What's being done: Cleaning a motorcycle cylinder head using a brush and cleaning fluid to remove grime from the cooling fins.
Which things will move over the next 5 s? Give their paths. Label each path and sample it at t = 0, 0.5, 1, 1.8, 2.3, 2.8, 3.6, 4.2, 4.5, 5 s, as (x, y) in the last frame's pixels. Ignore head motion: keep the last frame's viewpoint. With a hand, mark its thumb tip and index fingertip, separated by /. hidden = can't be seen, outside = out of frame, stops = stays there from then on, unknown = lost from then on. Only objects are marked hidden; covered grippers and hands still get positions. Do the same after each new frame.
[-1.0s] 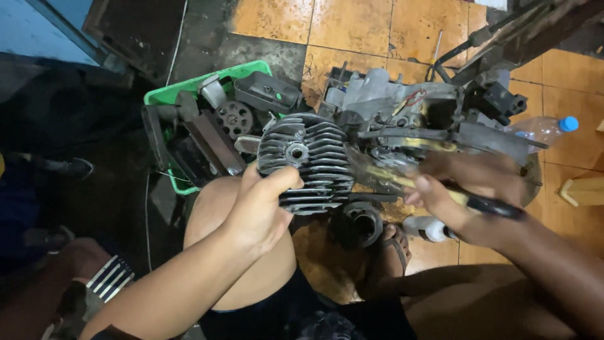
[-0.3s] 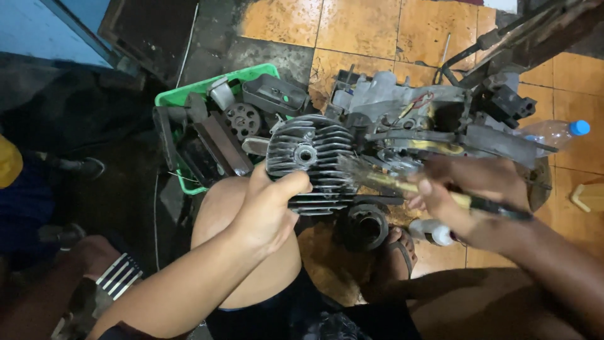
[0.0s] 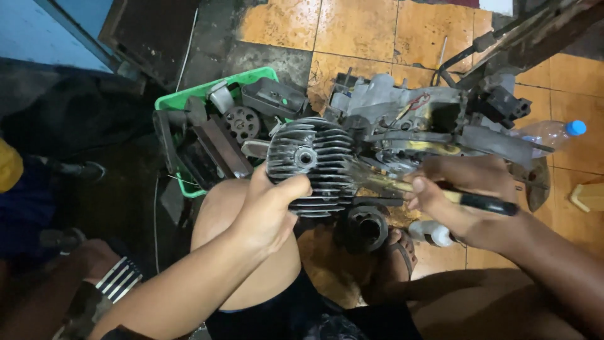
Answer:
finned metal cylinder head: (312, 167) (314, 168) (327, 180) (344, 196) (341, 196) (341, 200) (340, 195) (341, 198) (341, 198) (338, 195)
paintbrush with black-tipped wooden handle: (430, 191) (451, 202) (489, 184) (463, 198) (463, 199) (460, 203) (466, 185) (444, 192) (441, 189) (431, 185)
left hand: (304, 186)/(309, 166) (303, 190)/(309, 165) (315, 200)/(326, 171) (334, 216)/(348, 187) (328, 214)/(341, 187) (327, 212)/(342, 189) (326, 213)/(341, 185) (328, 212)/(342, 186) (328, 213)/(343, 185) (327, 209)/(340, 180)
right hand: (418, 187)/(415, 189) (431, 190)/(428, 189) (495, 176)/(478, 170) (435, 183)/(438, 180) (443, 181)/(447, 184) (445, 186)/(446, 190) (449, 168)/(447, 174) (435, 182)/(440, 187) (431, 182)/(446, 195) (425, 186)/(431, 194)

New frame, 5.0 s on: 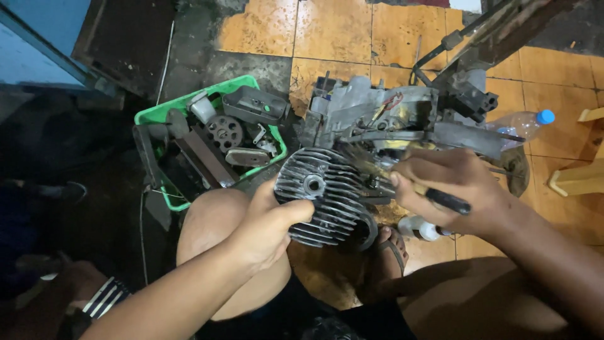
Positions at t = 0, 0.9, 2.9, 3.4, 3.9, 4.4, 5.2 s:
finned metal cylinder head: (318, 196) (322, 194) (317, 196) (318, 198) (311, 190) (312, 190) (303, 183)
paintbrush with black-tipped wooden handle: (404, 180) (430, 183) (420, 178) (444, 184) (431, 200) (424, 195) (427, 227)
left hand: (309, 212)/(320, 182) (310, 212)/(321, 182) (309, 213)/(321, 182) (303, 213)/(314, 181) (298, 206)/(303, 179) (300, 205)/(304, 181) (289, 201)/(291, 180)
right hand: (399, 181)/(405, 188) (413, 174)/(411, 172) (405, 175)/(406, 173) (434, 177)/(430, 177) (423, 192)/(424, 194) (418, 189)/(411, 187) (417, 222)/(408, 207)

